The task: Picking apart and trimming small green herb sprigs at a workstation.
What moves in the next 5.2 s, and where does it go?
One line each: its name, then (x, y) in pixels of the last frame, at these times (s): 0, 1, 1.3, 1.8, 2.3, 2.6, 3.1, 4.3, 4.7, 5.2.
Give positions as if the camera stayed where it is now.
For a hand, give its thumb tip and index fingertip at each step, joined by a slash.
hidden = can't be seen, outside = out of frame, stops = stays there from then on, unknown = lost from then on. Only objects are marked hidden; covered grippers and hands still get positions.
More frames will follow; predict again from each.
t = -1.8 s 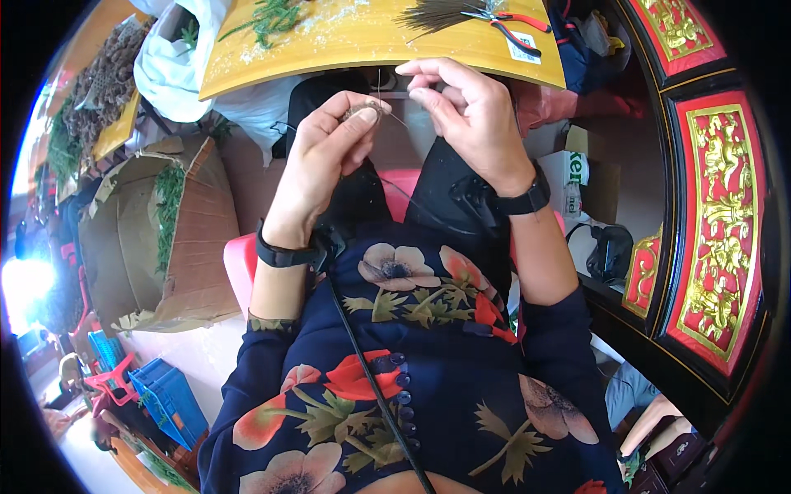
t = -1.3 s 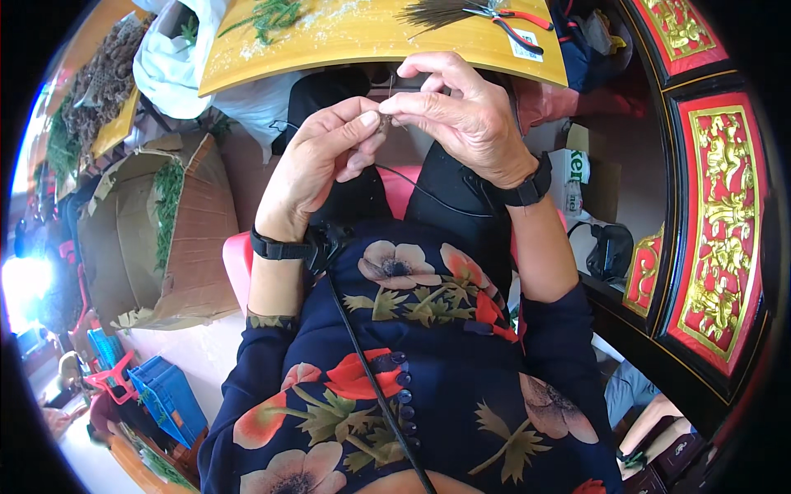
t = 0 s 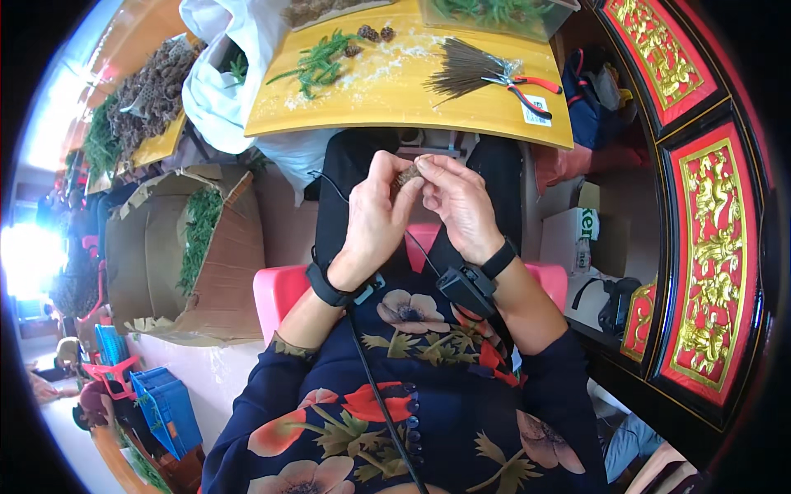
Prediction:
small brown pine cone on wire: (407, 178) (428, 170) (430, 164) (429, 160) (425, 159) (439, 182) (425, 190) (428, 162) (411, 188) (440, 211)
green fir sprig: (309, 72) (327, 71) (337, 66) (400, 92) (420, 133) (366, 143) (377, 164) (395, 148) (412, 148) (419, 189)
left hand: (417, 179)/(408, 174) (315, 68)/(309, 67) (318, 67)/(317, 70) (381, 97)/(371, 94) (398, 142)/(393, 123) (376, 137)/(385, 129) (399, 154)/(410, 154) (379, 154)/(365, 136) (390, 154)/(363, 132) (402, 161)/(410, 153)
right hand: (426, 164)/(418, 161) (449, 156)/(441, 154) (447, 150)/(439, 149) (448, 146)/(441, 144) (438, 150)/(434, 150) (456, 159)/(447, 164) (440, 168)/(435, 170) (444, 149)/(436, 149) (422, 176)/(423, 178) (441, 196)/(441, 196)

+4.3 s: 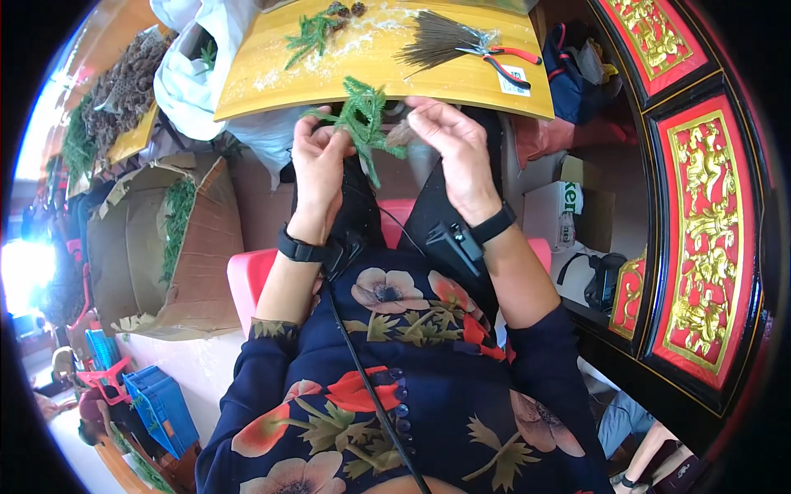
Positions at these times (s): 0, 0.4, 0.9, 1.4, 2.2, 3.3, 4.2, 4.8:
small brown pine cone on wire: (399, 133) (381, 161) (412, 183) (396, 156) hidden hidden (400, 160) (397, 177)
green fir sprig: (365, 121) (380, 119) (387, 159) (388, 130) (401, 131) (377, 106) (396, 118) (418, 161)
left hand: (349, 129)/(334, 111) (360, 127)/(332, 108) (371, 133)/(380, 125) (377, 131)/(370, 128) (388, 129)/(396, 131) (381, 133)/(378, 130) (389, 145)/(387, 141) (390, 150)/(396, 153)
right hand: (416, 120)/(407, 120) (392, 148)/(394, 150) (413, 168)/(412, 168) (403, 137)/(407, 134) (412, 137)/(419, 135) (392, 154)/(397, 130) (408, 130)/(415, 126) (410, 141)/(406, 136)

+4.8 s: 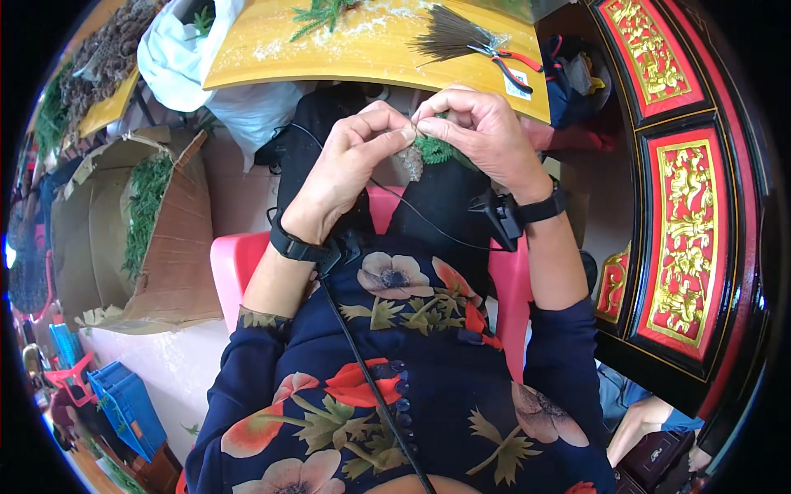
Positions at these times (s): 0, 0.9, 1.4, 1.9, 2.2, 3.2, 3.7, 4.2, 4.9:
small brown pine cone on wire: (412, 162) (407, 166) (390, 173) (401, 171) (399, 163) (392, 169) (378, 167) (395, 170) (379, 156)
green fir sprig: (435, 148) (422, 151) (429, 172) (420, 153) (419, 146) (416, 156) (418, 186) (404, 156) (408, 161)
left hand: (410, 135)/(413, 138) (414, 141)/(412, 139) (402, 138)/(411, 143) (413, 145)/(411, 146) (406, 133)/(405, 131) (408, 135)/(412, 137) (397, 130)/(409, 129) (408, 142)/(409, 140) (387, 124)/(396, 123)
right hand: (428, 128)/(424, 123) (429, 126)/(422, 111) (433, 138)/(414, 120) (431, 129)/(426, 117) (423, 121)/(417, 102) (435, 134)/(431, 121) (439, 135)/(424, 124) (427, 135)/(430, 129) (502, 88)/(517, 52)

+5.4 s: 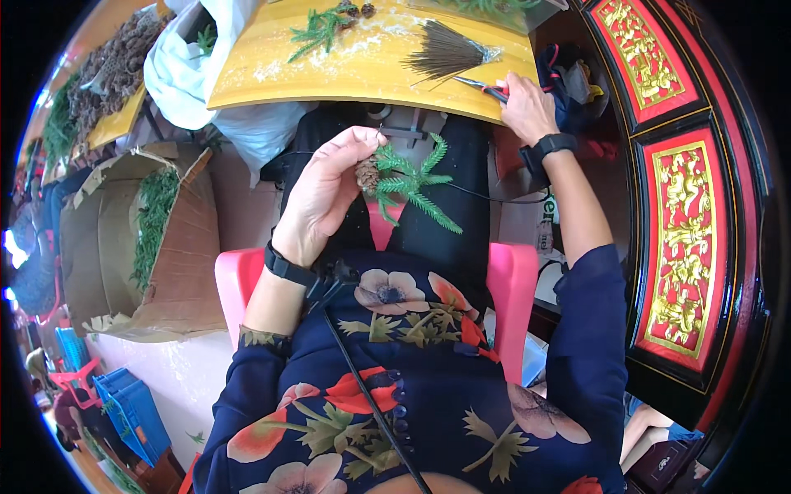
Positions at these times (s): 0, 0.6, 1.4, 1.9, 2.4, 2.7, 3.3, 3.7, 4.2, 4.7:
small brown pine cone on wire: (367, 175) (365, 171) (362, 165) (357, 164) (359, 167) (359, 166) (346, 157) hidden hidden hidden
green fir sprig: (405, 182) (397, 166) (384, 144) (381, 153) (383, 154) (381, 153) (367, 175) (367, 167) stops
red and black needle-nose pliers: (493, 90) (414, 149) (411, 141) (415, 138) (413, 149) (411, 148) (388, 126) (412, 134) (403, 149) (401, 152)
right hand: (500, 104)/(509, 81) (420, 171)/(428, 156) (417, 162)/(427, 151) (418, 158)/(430, 150) (418, 167)/(431, 158) (415, 166)/(430, 158) (422, 119)/(425, 111) (424, 156)/(431, 144) (409, 178)/(411, 169) (416, 178)/(420, 162)

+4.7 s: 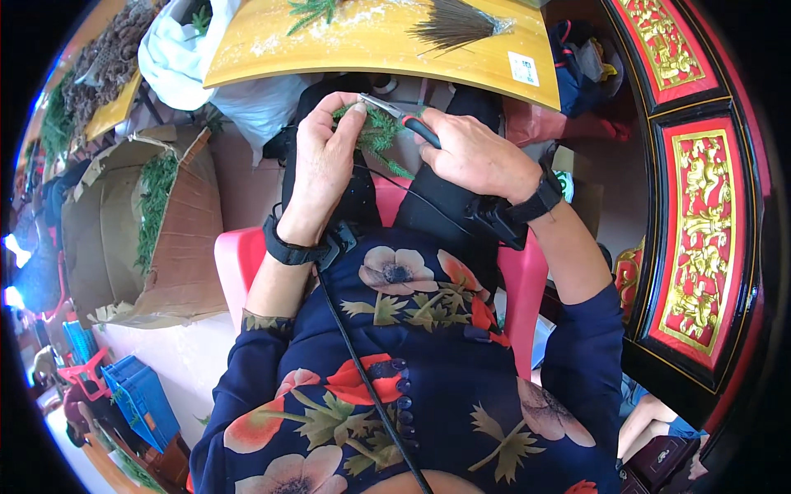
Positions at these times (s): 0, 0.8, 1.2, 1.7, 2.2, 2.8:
green fir sprig: (377, 133) (380, 123) (370, 96) (360, 94) (384, 108) (404, 122)
red and black needle-nose pliers: (409, 121) (410, 125) (396, 121) (399, 125) (405, 122) (425, 111)
left hand: (361, 105)/(371, 105) (360, 105)/(367, 106) (355, 104)/(348, 98) (362, 109)/(350, 96) (374, 118)/(365, 101) (396, 105)/(390, 88)
right hand: (425, 149)/(429, 133) (418, 145)/(426, 134) (403, 143)/(416, 135) (401, 147)/(419, 141) (412, 143)/(427, 135) (431, 131)/(443, 123)

